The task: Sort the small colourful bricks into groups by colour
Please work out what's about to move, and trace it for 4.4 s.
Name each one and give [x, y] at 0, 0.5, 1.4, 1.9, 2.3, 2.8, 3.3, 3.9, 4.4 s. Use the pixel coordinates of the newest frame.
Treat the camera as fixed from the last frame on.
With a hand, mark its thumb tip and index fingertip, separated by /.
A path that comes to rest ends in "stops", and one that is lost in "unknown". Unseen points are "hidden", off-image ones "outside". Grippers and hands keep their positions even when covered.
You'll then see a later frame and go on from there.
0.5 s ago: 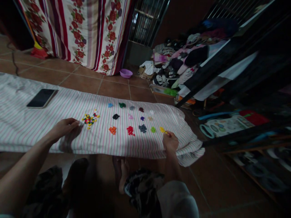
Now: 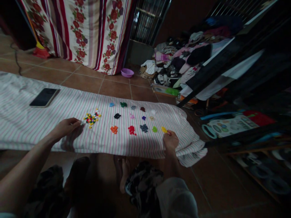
small yellow bricks: [168, 133] [161, 128] hidden hidden hidden hidden hidden hidden hidden
small pink brick: hidden hidden hidden [94, 116] [96, 113] [128, 111] [133, 114] [131, 113] hidden

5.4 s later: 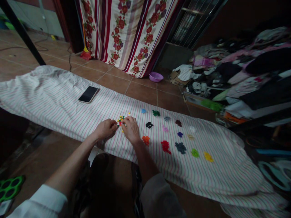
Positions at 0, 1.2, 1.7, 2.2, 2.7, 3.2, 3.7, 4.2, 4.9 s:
small pink brick: hidden [134, 115] [157, 116] [170, 127] [165, 127] hidden hidden hidden hidden
left hand: [117, 125]/[116, 125] [116, 125]/[116, 125] [117, 125]/[116, 125] [117, 125]/[116, 125] [117, 125]/[116, 125] [119, 122]/[120, 118] [121, 127]/[122, 123] [124, 124]/[122, 119] [120, 123]/[119, 120]
right hand: [122, 124]/[120, 123] [135, 118]/[133, 116] [159, 120]/[156, 117] [172, 129]/[170, 127] [168, 129]/[166, 127] [151, 121]/[146, 119] [133, 124]/[127, 122] [129, 124]/[123, 121] [126, 120]/[123, 119]

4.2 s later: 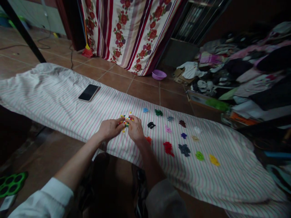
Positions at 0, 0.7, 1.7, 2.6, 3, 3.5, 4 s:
small red brick: hidden hidden hidden [149, 126] [154, 135] [155, 135] [167, 142]
right hand: [130, 124]/[124, 121] [127, 120]/[123, 118] [124, 117]/[123, 116] [152, 126]/[150, 127] [157, 134]/[155, 135] [158, 135]/[156, 136] [170, 143]/[168, 143]

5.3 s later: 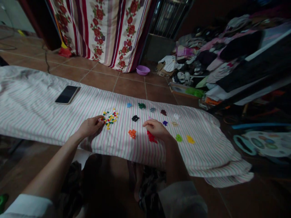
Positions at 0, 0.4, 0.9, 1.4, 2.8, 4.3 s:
small red brick: hidden hidden [108, 119] [107, 120] [153, 127] hidden
left hand: [103, 121]/[103, 118] [102, 121]/[102, 118] [101, 121]/[102, 120] [100, 122]/[103, 121] [101, 122]/[101, 120] [98, 123]/[101, 121]
right hand: [148, 127]/[143, 127] [120, 122]/[116, 123] [109, 118]/[106, 118] [109, 119]/[107, 120] [156, 128]/[152, 127] [125, 124]/[121, 123]

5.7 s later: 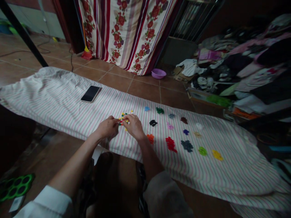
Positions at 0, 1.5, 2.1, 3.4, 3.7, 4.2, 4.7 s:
small red brick: [121, 122] [173, 137] [171, 136] hidden hidden hidden hidden
left hand: [117, 124]/[120, 121] [118, 124]/[118, 122] [118, 125]/[118, 122] [122, 122]/[122, 123] [122, 121]/[121, 123] [123, 121]/[123, 121] [123, 122]/[123, 114]
right hand: [124, 121]/[123, 121] [178, 139]/[172, 137] [175, 138]/[169, 136] [162, 128]/[157, 126] [154, 127]/[149, 126] [143, 126]/[139, 126] [127, 124]/[123, 122]

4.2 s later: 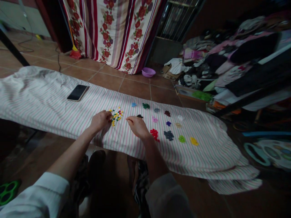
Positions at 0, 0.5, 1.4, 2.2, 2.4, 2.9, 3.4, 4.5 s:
small red bricks: hidden [109, 117] [132, 120] [159, 136] [159, 137] [158, 135] hidden hidden
left hand: [110, 117]/[111, 117] [110, 118]/[111, 110] [113, 122]/[112, 117] [110, 120]/[110, 120] stops
right hand: [129, 120]/[125, 121] [113, 120]/[110, 118] [133, 121]/[131, 121] [161, 140]/[159, 139] [161, 142]/[160, 139] [160, 140]/[159, 138] [151, 126]/[149, 126] [121, 115]/[117, 115]

